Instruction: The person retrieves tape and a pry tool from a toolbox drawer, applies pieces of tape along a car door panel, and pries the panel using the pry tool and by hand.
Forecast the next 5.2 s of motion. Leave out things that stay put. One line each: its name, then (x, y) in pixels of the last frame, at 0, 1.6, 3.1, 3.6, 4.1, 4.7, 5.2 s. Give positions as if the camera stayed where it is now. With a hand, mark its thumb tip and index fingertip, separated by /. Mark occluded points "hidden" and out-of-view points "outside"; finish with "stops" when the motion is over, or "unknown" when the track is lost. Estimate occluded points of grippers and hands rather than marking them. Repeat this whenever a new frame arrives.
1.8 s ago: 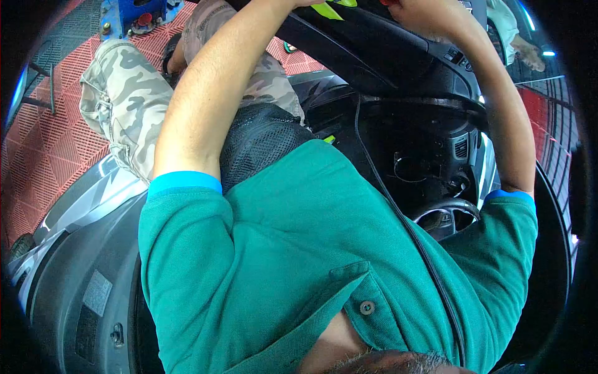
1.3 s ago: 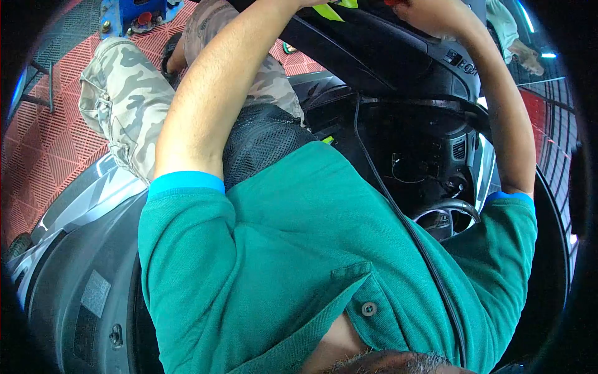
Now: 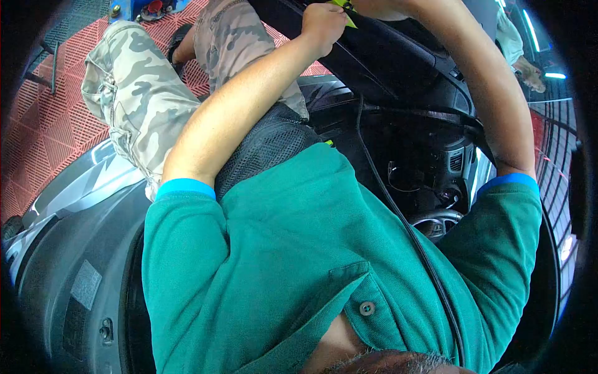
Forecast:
left hand: (339, 12)/(344, 11) outside unknown
right hand: (368, 6)/(376, 7) outside unknown

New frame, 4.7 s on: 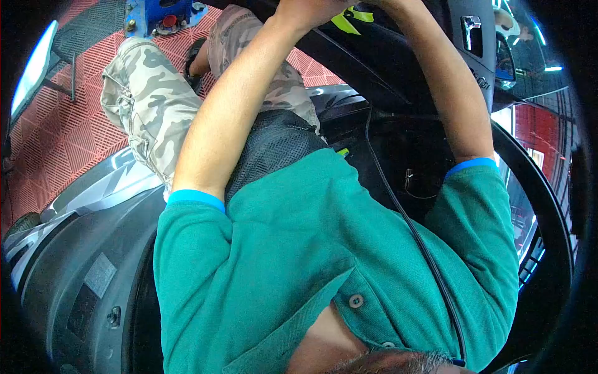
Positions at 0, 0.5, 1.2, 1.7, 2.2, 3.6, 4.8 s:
red-handled pry tool: hidden hidden hidden hidden hidden (381, 117) (419, 33)

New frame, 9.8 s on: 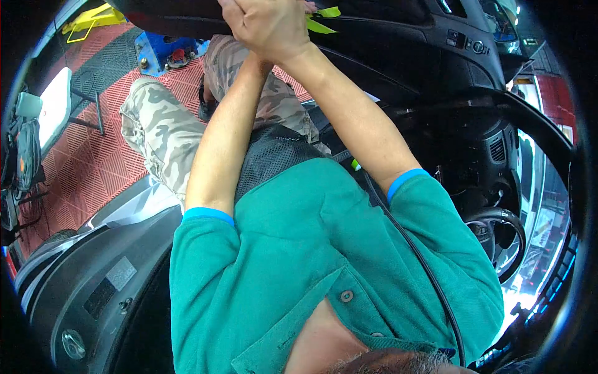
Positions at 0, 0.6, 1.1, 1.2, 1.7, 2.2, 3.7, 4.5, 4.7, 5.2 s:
left hand: outside outside outside outside outside (310, 28)/(303, 14) (320, 21)/(318, 4) (316, 16)/(315, 1) stops
right hand: outside/(242, 10) outside outside outside outside outside outside outside outside outside

